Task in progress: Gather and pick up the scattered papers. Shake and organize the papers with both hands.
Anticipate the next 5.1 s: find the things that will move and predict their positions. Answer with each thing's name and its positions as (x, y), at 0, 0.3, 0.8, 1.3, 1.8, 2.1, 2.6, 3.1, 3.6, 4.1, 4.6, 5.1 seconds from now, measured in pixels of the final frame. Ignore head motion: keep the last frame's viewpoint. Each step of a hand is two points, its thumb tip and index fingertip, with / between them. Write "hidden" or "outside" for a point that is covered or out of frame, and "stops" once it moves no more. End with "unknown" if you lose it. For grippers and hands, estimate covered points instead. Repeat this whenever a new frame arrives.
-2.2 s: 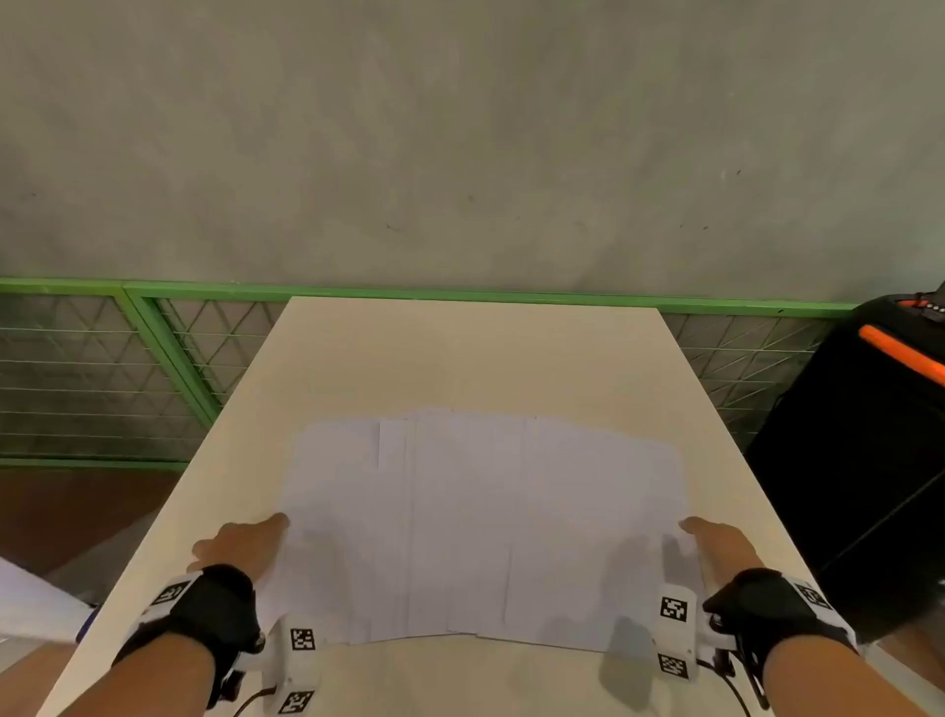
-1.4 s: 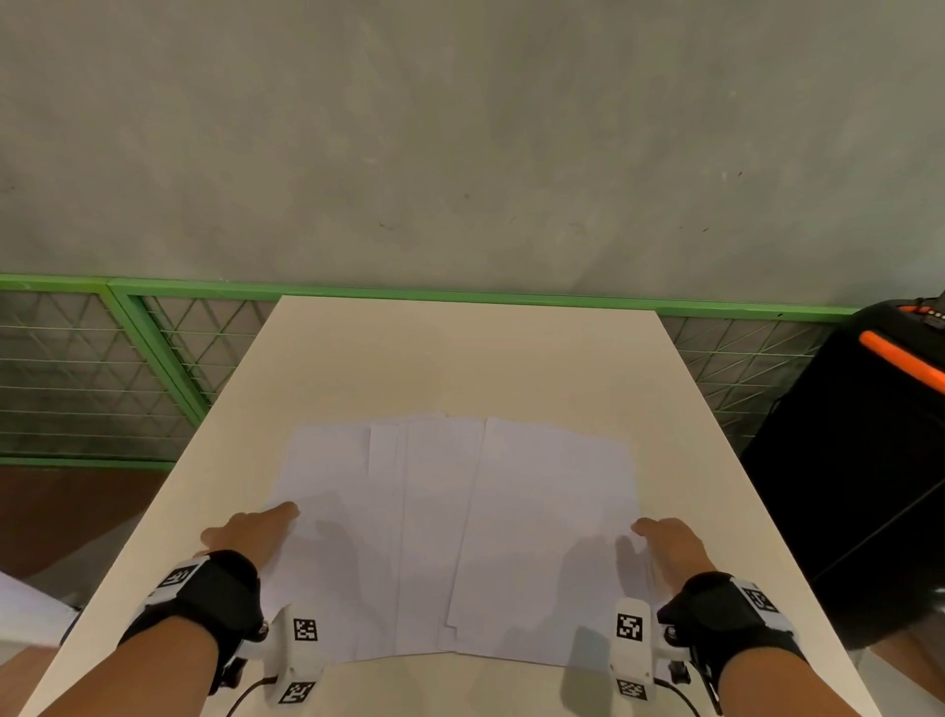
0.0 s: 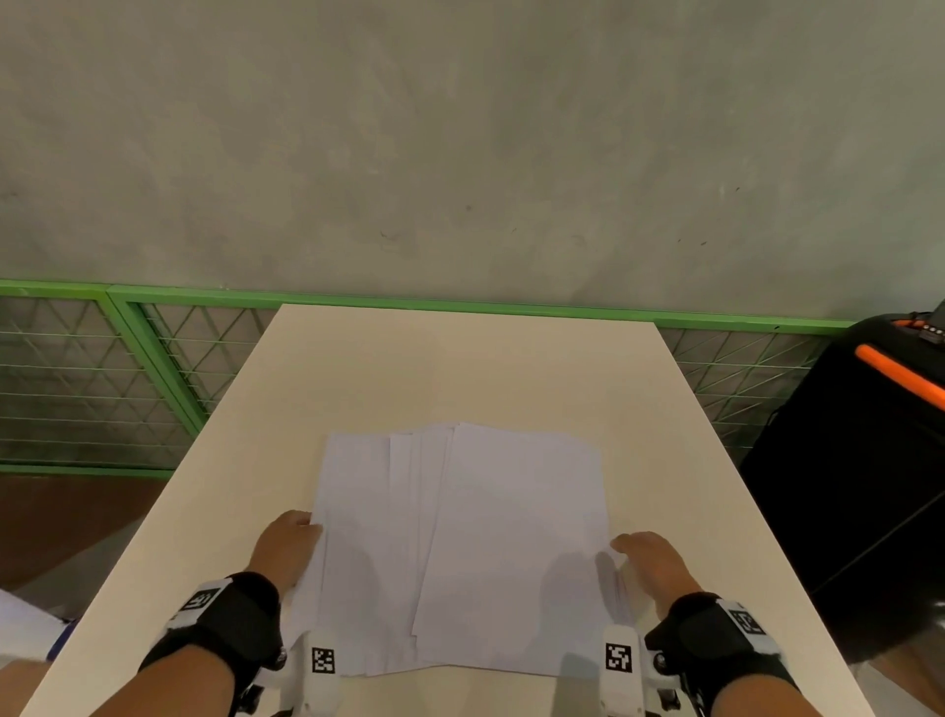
stack of white papers: (461, 547) (467, 545) (441, 544) (438, 541) (425, 542) (426, 544) (435, 534) (438, 532) (482, 496) (482, 486) (488, 471) (491, 483)
left hand: (316, 527)/(317, 528) (385, 525)/(361, 514) (314, 543)/(314, 519) (358, 532)/(344, 522) (350, 538)/(334, 522) (357, 543)/(337, 525) (375, 544)/(339, 516) (371, 552)/(359, 520) (402, 509)/(394, 467) (412, 475)/(377, 426) (405, 435)/(393, 405) (416, 447)/(383, 404)
right hand: (613, 543)/(618, 547) (576, 543)/(585, 544) (539, 541)/(549, 544) (523, 543)/(529, 544) (509, 541)/(510, 539) (525, 546)/(535, 554) (523, 545)/(538, 552) (534, 554)/(537, 556) (564, 507)/(552, 484) (573, 468)/(571, 441) (590, 435)/(588, 415) (580, 464)/(592, 426)

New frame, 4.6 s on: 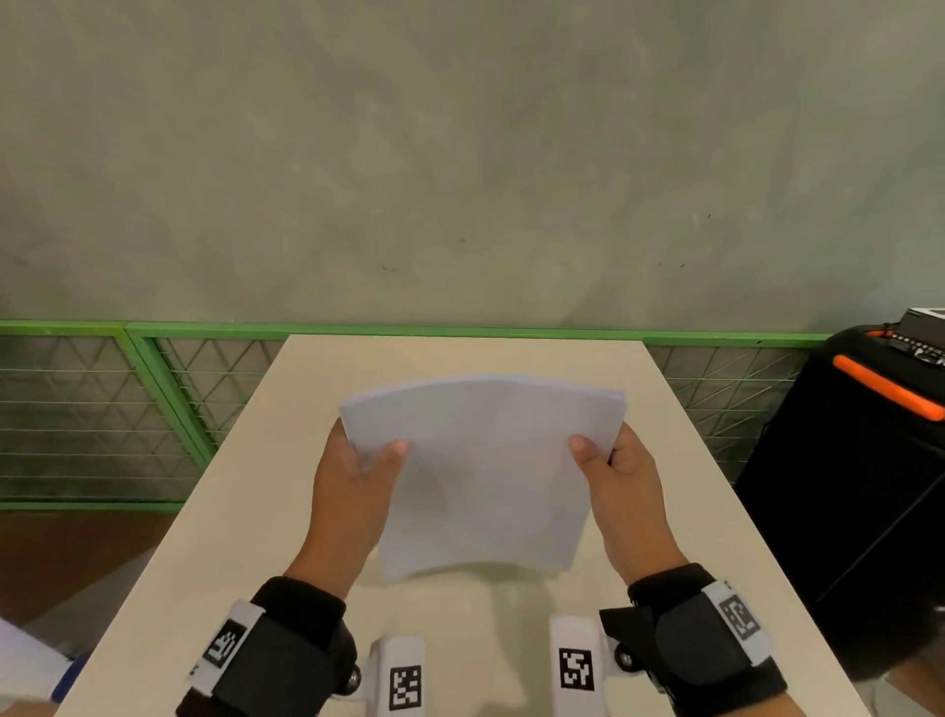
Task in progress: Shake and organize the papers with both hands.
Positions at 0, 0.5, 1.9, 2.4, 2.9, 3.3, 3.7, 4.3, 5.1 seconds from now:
stack of white papers: (483, 472) (487, 485) (490, 476) (491, 479) (499, 479) (477, 456) (493, 452) (482, 508) (489, 500)
left hand: (408, 441)/(397, 415) (418, 453)/(388, 416) (422, 454)/(414, 427) (418, 451)/(414, 426) (435, 455)/(438, 441) (396, 441)/(309, 388) (388, 450)/(381, 424) (393, 494)/(380, 470) (391, 483)/(384, 458)
right hand: (574, 437)/(571, 419) (567, 465)/(578, 431) (573, 442)/(563, 434) (575, 424)/(601, 379) (526, 430)/(521, 397) (567, 409)/(569, 413) (613, 444)/(610, 434) (585, 502)/(582, 478) (596, 496)/(594, 468)

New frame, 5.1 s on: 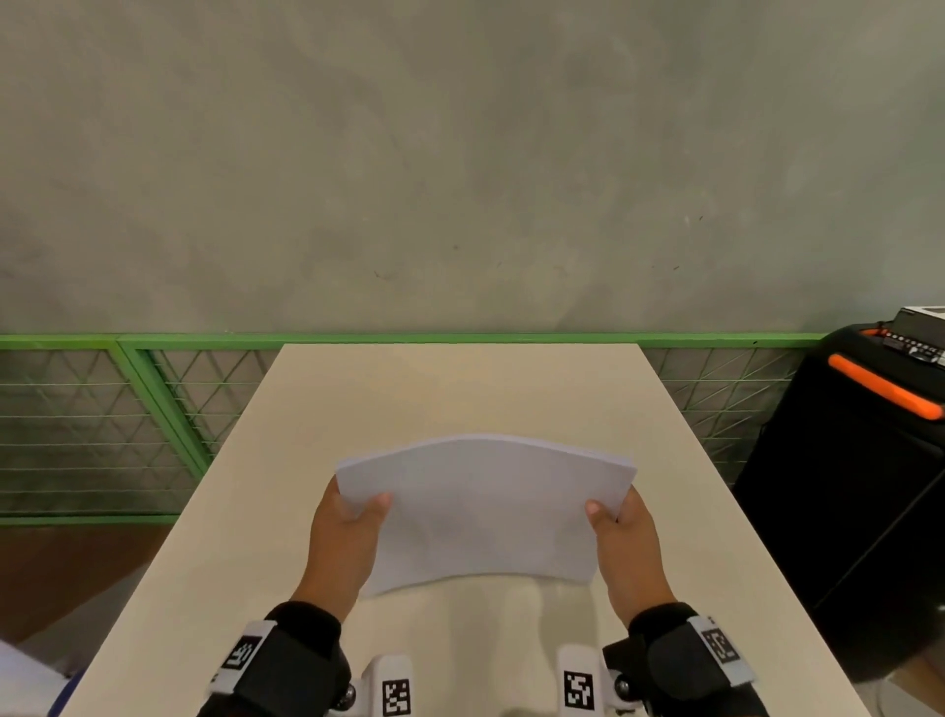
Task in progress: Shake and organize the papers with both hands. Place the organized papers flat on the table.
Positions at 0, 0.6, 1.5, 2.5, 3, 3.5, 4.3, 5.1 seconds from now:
stack of white papers: (484, 510) (482, 505) (485, 507) (486, 471) (477, 495) (485, 494) (466, 539) (466, 538)
left hand: (385, 495)/(377, 469) (386, 495)/(379, 471) (400, 508)/(390, 486) (421, 431)/(338, 363) (413, 466)/(395, 439) (403, 549)/(402, 513) (387, 586)/(390, 586) (405, 638)/(398, 598)
right hand: (592, 504)/(590, 475) (587, 500)/(586, 475) (589, 517)/(582, 493) (542, 444)/(550, 450) (561, 492)/(552, 465) (562, 573)/(554, 544) (545, 588)/(538, 577) (523, 638)/(545, 585)

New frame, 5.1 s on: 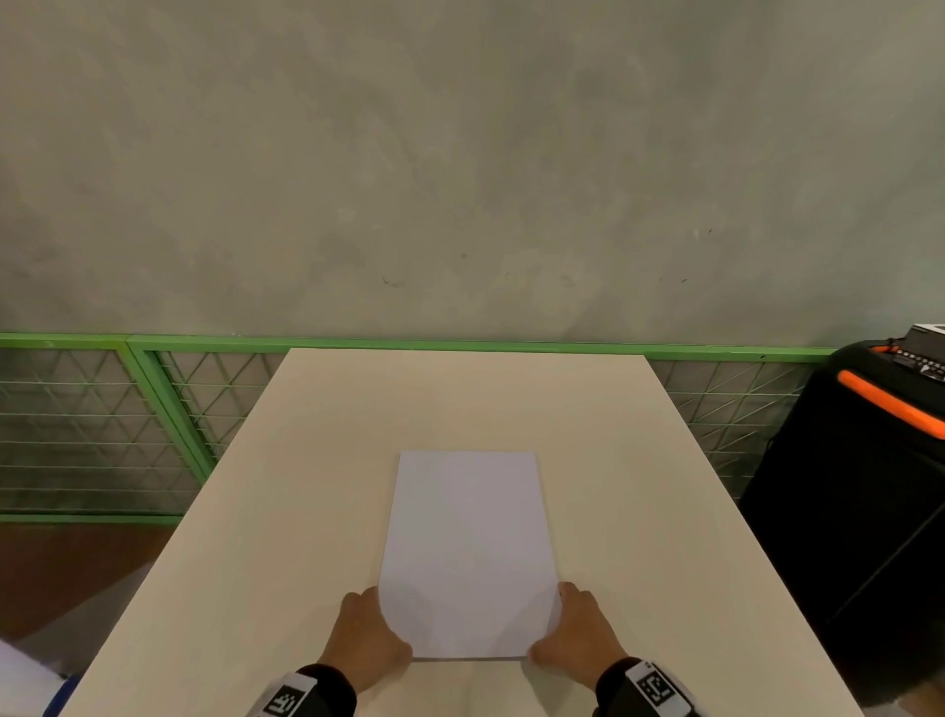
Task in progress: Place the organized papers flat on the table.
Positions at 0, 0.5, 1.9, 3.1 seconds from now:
left hand: (406, 650)/(399, 609) (402, 638)/(384, 555) (395, 625)/(401, 599) (402, 614)/(398, 601)
right hand: (525, 654)/(549, 600) (537, 646)/(554, 594) (563, 624)/(549, 601) (547, 633)/(544, 604)

